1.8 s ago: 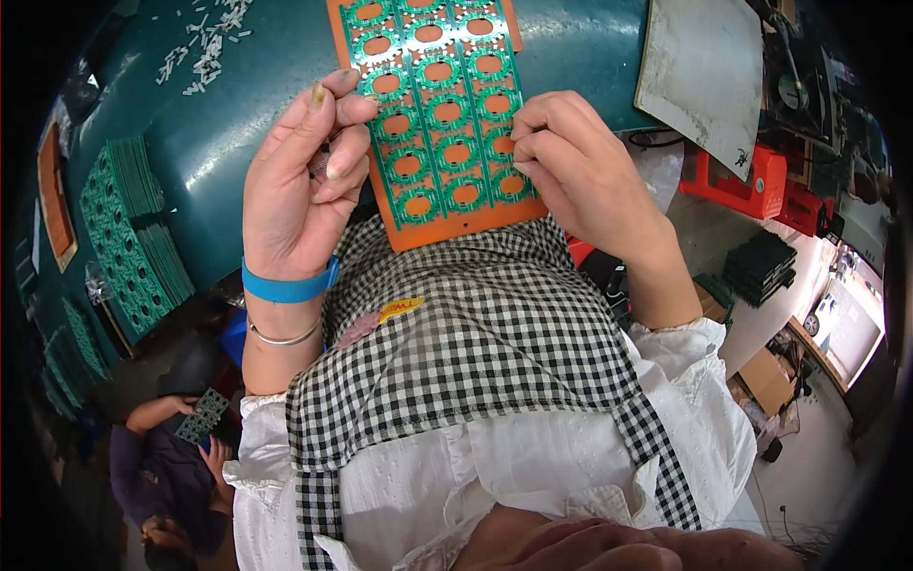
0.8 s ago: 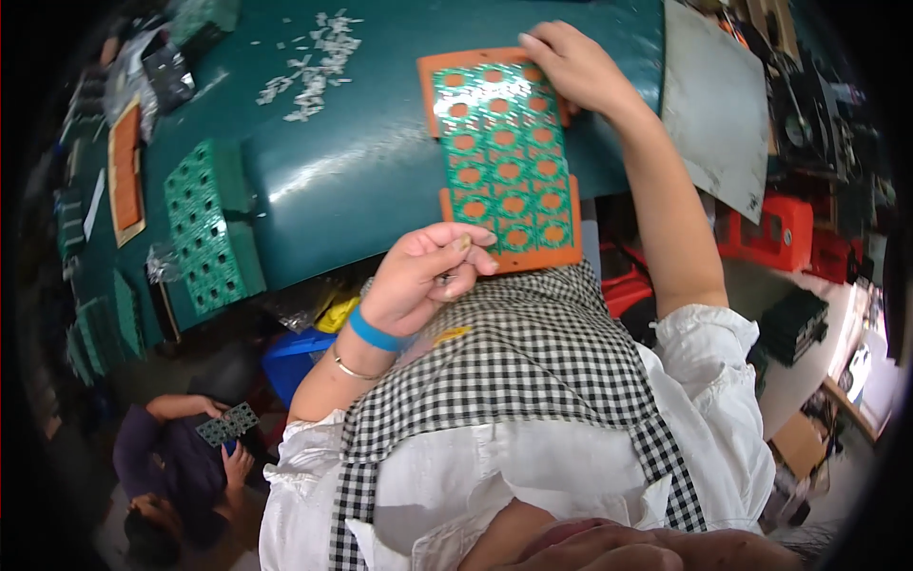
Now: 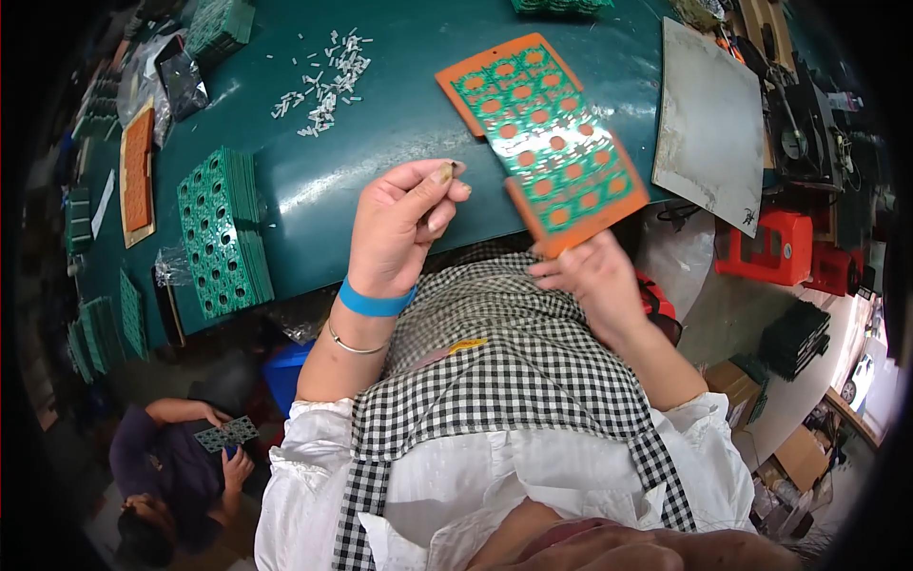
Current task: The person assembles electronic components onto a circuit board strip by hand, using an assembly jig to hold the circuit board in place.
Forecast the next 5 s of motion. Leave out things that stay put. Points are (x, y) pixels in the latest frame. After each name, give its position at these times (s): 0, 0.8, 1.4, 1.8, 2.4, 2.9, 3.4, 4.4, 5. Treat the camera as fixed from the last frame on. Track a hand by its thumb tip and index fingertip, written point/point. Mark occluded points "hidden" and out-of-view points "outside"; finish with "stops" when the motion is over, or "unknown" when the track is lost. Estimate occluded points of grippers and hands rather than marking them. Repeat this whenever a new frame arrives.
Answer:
orange assembly jig with green circuit board: (546, 138) (505, 152) stops
handful of small electronic components: hidden hidden (420, 191) (426, 190) (437, 190) (403, 176) (418, 189) (439, 186) (408, 188)
left hand: (443, 169)/(460, 168) (485, 176)/(498, 170) (422, 142)/(446, 130) (429, 142)/(450, 139) (440, 139)/(469, 130) (392, 137)/(415, 118) (416, 146)/(436, 146) (438, 146)/(459, 136) (406, 138)/(435, 135)
right hand: (569, 247)/(562, 224) (501, 171)/(509, 159) (518, 100)/(518, 96) (510, 103)/(506, 93) (496, 132)/(503, 126) (514, 116)/(517, 114) (507, 120)/(509, 109) (477, 142)/(484, 128) (512, 144)/(514, 136)

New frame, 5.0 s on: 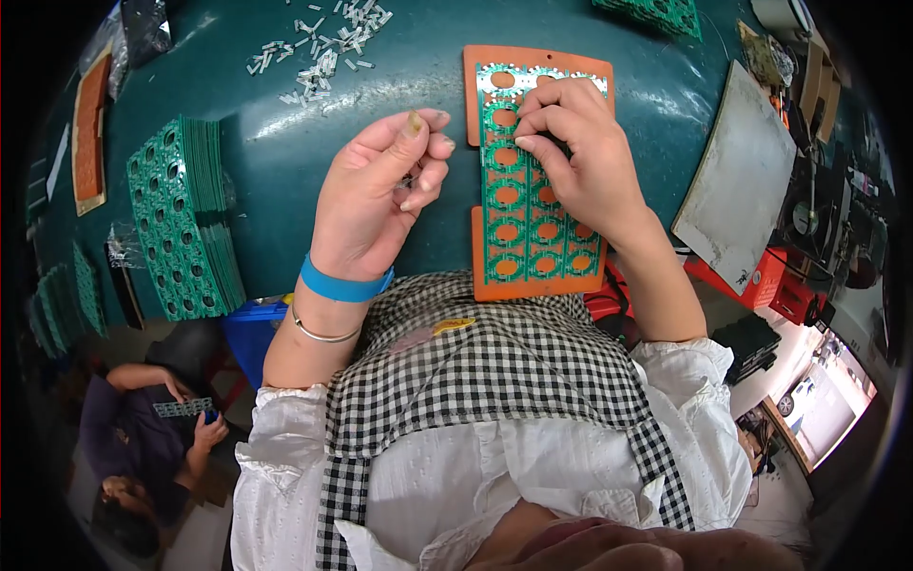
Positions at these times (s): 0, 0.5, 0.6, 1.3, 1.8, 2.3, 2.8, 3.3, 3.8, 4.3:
handful of small electronic components: (408, 178) (412, 189) (414, 189) hidden hidden hidden hidden hidden hidden (378, 163)
left hand: (415, 119)/(448, 117) (428, 128)/(449, 124) (429, 137)/(447, 134) (473, 170)/(479, 170) (445, 142)/(468, 150) (437, 140)/(464, 157) (462, 167)/(482, 167) (479, 197)/(505, 201) (481, 196)/(512, 201) (375, 128)/(398, 92)
right hand: (530, 139)/(535, 133) (525, 135)/(534, 130) (524, 134)/(533, 128) (502, 176)/(504, 160) (521, 170)/(534, 161) (519, 168)/(531, 156) (513, 182)/(521, 162) (507, 193)/(510, 182) (514, 199)/(509, 188) (524, 198)/(530, 197)

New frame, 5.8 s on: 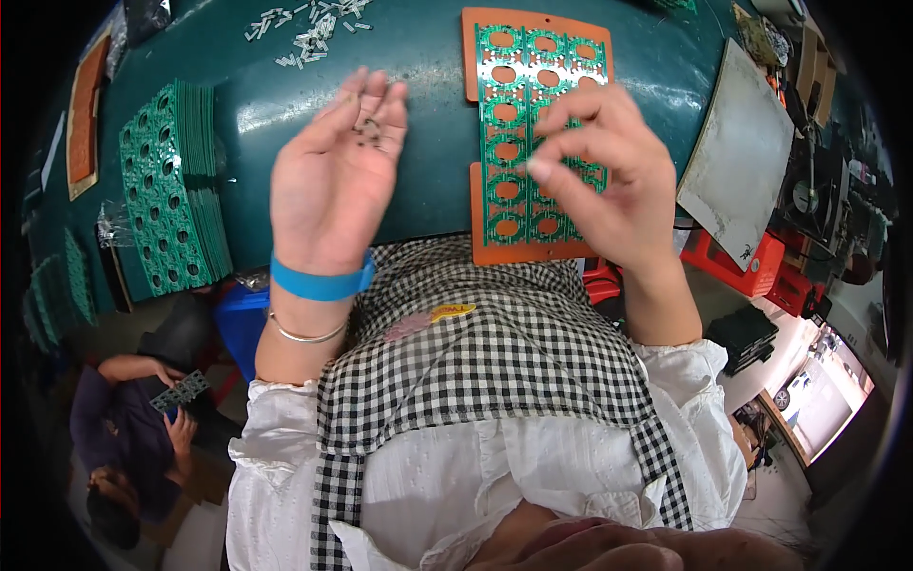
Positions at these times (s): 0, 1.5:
left hand: (359, 101)/(381, 76) (444, 144)/(472, 123)
right hand: (545, 163)/(553, 158) (522, 220)/(533, 209)

